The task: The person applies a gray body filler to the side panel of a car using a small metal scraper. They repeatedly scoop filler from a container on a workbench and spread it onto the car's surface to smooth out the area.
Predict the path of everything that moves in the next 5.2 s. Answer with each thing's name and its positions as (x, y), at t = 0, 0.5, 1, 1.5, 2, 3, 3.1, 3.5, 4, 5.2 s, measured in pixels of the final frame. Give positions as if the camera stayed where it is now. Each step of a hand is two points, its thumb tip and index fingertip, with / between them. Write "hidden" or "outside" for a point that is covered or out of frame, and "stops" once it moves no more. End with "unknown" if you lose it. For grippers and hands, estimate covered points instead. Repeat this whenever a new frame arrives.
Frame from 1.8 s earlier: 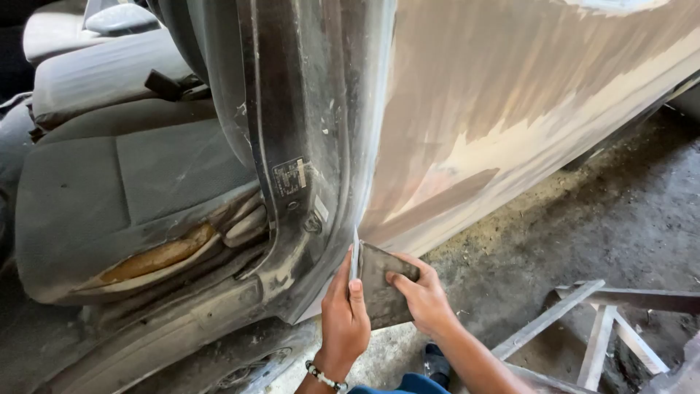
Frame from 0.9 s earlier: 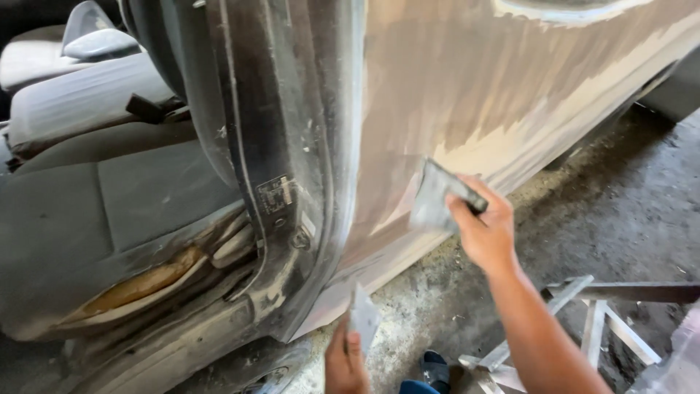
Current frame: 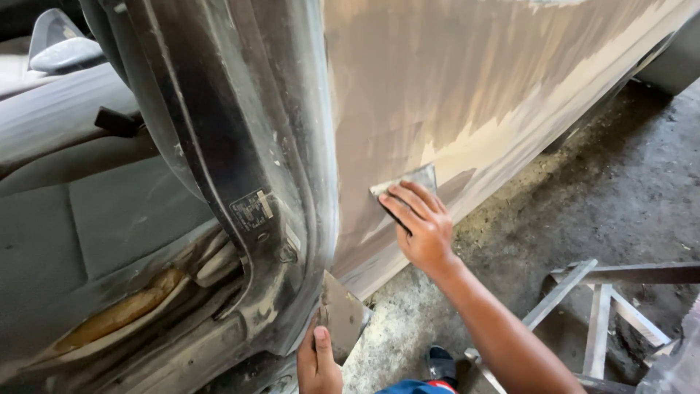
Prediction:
metal scraper blade: (407, 188) (392, 225) (415, 118) (397, 191) (393, 229) (414, 93) (405, 118) (402, 33) (401, 122) (389, 235)
metal scraper blade smeared with filler: (343, 316) (339, 317) (329, 326) (328, 323) (331, 326) (326, 317) (324, 318) (320, 320) (325, 317) (314, 341)
left hand: (319, 324)/(317, 306) (314, 327)/(315, 310) (301, 340)/(316, 332) (300, 334)/(315, 328) (302, 336)/(312, 330) (292, 332)/(295, 329) (289, 334)/(292, 328) (279, 333)/(291, 323) (285, 330)/(291, 329) (275, 356)/(282, 344)
right hand: (400, 207)/(383, 197) (385, 243)/(372, 236) (418, 142)/(393, 128) (387, 215)/(370, 209) (390, 243)/(374, 241) (390, 132)/(365, 122) (385, 149)/(364, 145) (426, 65)/(383, 53) (387, 154)/(365, 150) (388, 247)/(374, 247)

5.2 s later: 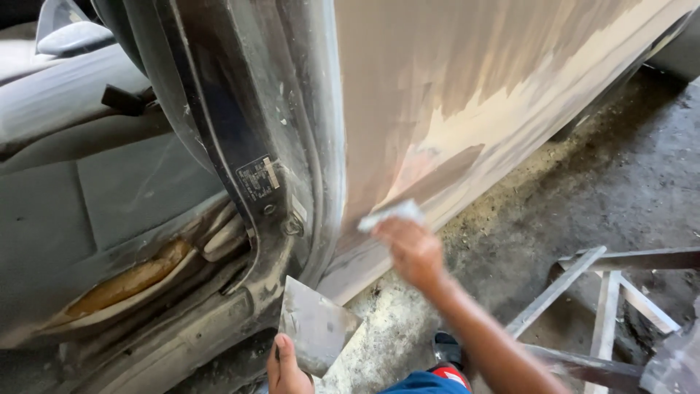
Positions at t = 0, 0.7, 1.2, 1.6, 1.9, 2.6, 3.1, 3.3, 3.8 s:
metal scraper blade: (392, 216) (423, 123) (391, 206) (408, 264) (408, 293) (534, 333) (600, 332) (611, 331) (607, 278)
metal scraper blade smeared with filler: (317, 325) (328, 311) (334, 307) (338, 299) (350, 300) (439, 273) (498, 270) (523, 265) (652, 238)
left hand: (278, 338)/(286, 328) (286, 319)/(293, 316) (294, 313)/(307, 303) (306, 303)/(319, 294) (323, 295)/(329, 284) (406, 262)/(411, 257) (475, 245)/(474, 263) (503, 235)/(504, 251) (635, 226)/(640, 228)
right hand: (390, 228)/(377, 227) (408, 143)/(393, 138) (388, 230)/(374, 219) (428, 259)/(424, 244) (422, 287)/(415, 272) (562, 322)/(560, 313) (634, 321)/(620, 318) (646, 320)/(629, 320) (634, 284)/(620, 275)

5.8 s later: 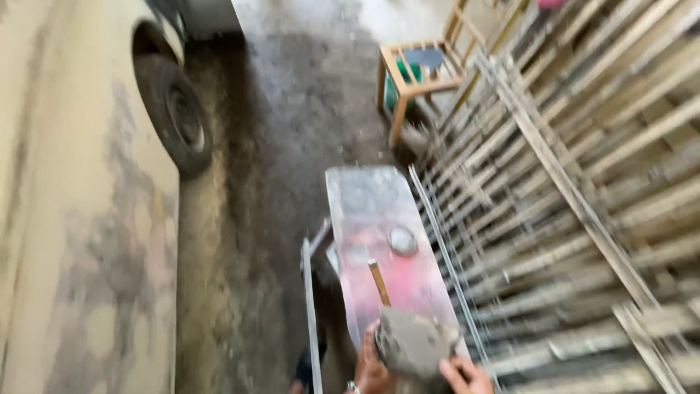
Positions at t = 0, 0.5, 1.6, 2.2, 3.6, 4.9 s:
metal scraper blade smeared with filler: hidden (447, 380) outside outside (411, 392) outside
open filler can with wooden stick: (381, 344) (405, 362) (451, 381) stops
left hand: (391, 345)/(380, 318) (412, 381)/(387, 337) outside outside/(411, 374) (395, 393)/(418, 385) outside

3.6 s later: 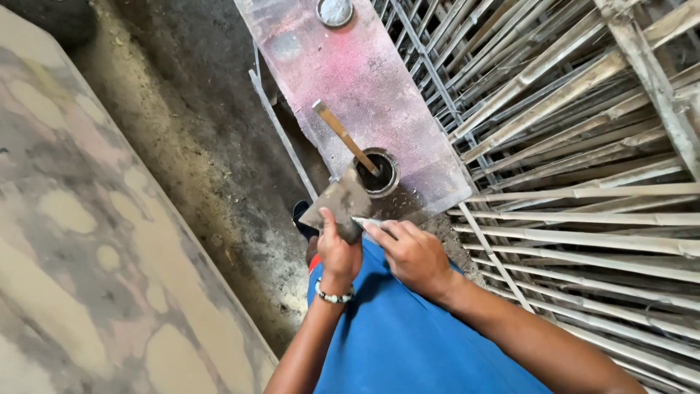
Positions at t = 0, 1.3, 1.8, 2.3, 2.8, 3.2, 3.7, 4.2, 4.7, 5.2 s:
metal scraper blade: (370, 223) (371, 214) (364, 208) (400, 194) (403, 207) (416, 216) (389, 223) (353, 239) (338, 231) (341, 237)
metal scraper blade smeared with filler: (340, 205) (350, 216) (350, 227) (345, 236) (344, 230) (344, 230) (341, 221) (343, 214) (342, 201) (341, 219)
left hand: (323, 211)/(347, 197) (361, 232)/(366, 225) (365, 241)/(369, 226) (343, 252)/(348, 250) (344, 243)/(348, 240) (345, 242)/(349, 242) (342, 233)/(345, 227) (297, 215)/(339, 182) (308, 209)/(346, 196) (286, 218)/(351, 203)
right hand: (383, 243)/(366, 221) (384, 236)/(368, 212) (382, 229)/(363, 204) (397, 180)/(407, 176) (401, 192)/(410, 188) (414, 200)/(419, 199) (397, 223)/(392, 211) (370, 261)/(347, 235) (361, 254)/(340, 226) (368, 256)/(341, 235)

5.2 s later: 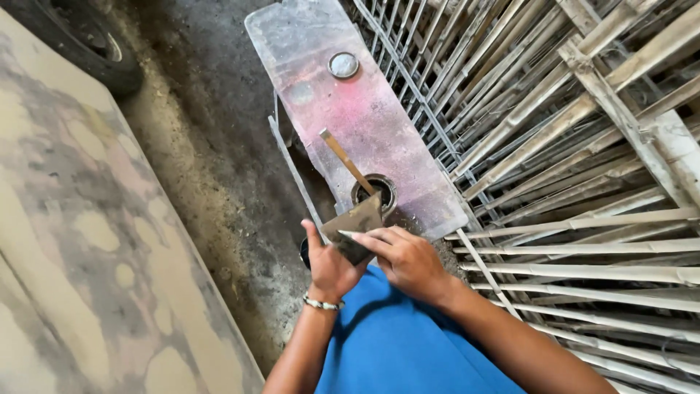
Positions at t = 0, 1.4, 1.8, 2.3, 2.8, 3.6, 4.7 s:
metal scraper blade: (354, 238) (349, 215) (347, 225) (352, 214) (359, 221) (368, 226) (362, 215)
left hand: (305, 220)/(364, 210) (334, 223)/(360, 194) (332, 223)/(362, 194) (338, 228)/(364, 200) (335, 225)/(365, 200) (332, 225)/(364, 199) (341, 225)/(366, 202)
right hand: (378, 257)/(354, 235) (364, 241)/(349, 214) (365, 247)/(347, 220) (367, 236)/(353, 207) (376, 244)/(359, 217) (382, 247)/(366, 224) (377, 236)/(364, 211)

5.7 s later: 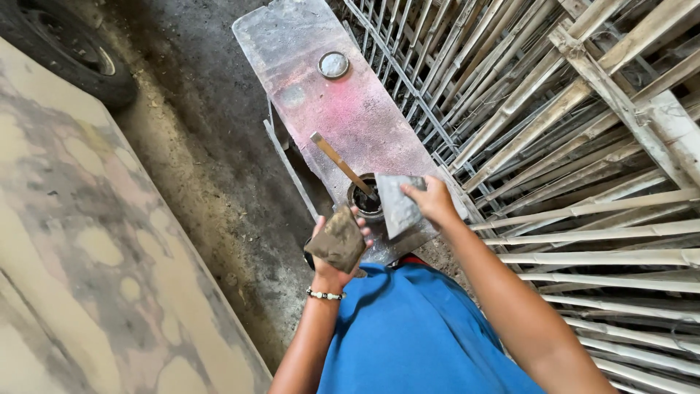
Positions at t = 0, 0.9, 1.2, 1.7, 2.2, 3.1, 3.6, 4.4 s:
metal scraper blade: (398, 202) (419, 215) (399, 205) (409, 229) (415, 203) (403, 195) (391, 220) (336, 251)
metal scraper blade smeared with filler: (337, 240) (342, 256) (351, 257) (377, 225) (367, 228) (355, 237) (345, 230) (334, 231)
left hand: (322, 217)/(354, 210) (347, 240)/(367, 238) (359, 237)/(373, 241) (383, 207)/(379, 229) (346, 204)/(346, 210) (340, 233)/(340, 225) (335, 232)/(335, 239) (334, 206)/(356, 190)
right hand: (401, 187)/(407, 190) (410, 197)/(423, 197) (401, 186)/(408, 191) (406, 212)/(400, 230) (428, 210)/(421, 205) (419, 184)/(416, 184) (402, 215)/(409, 216) (364, 273)/(338, 243)

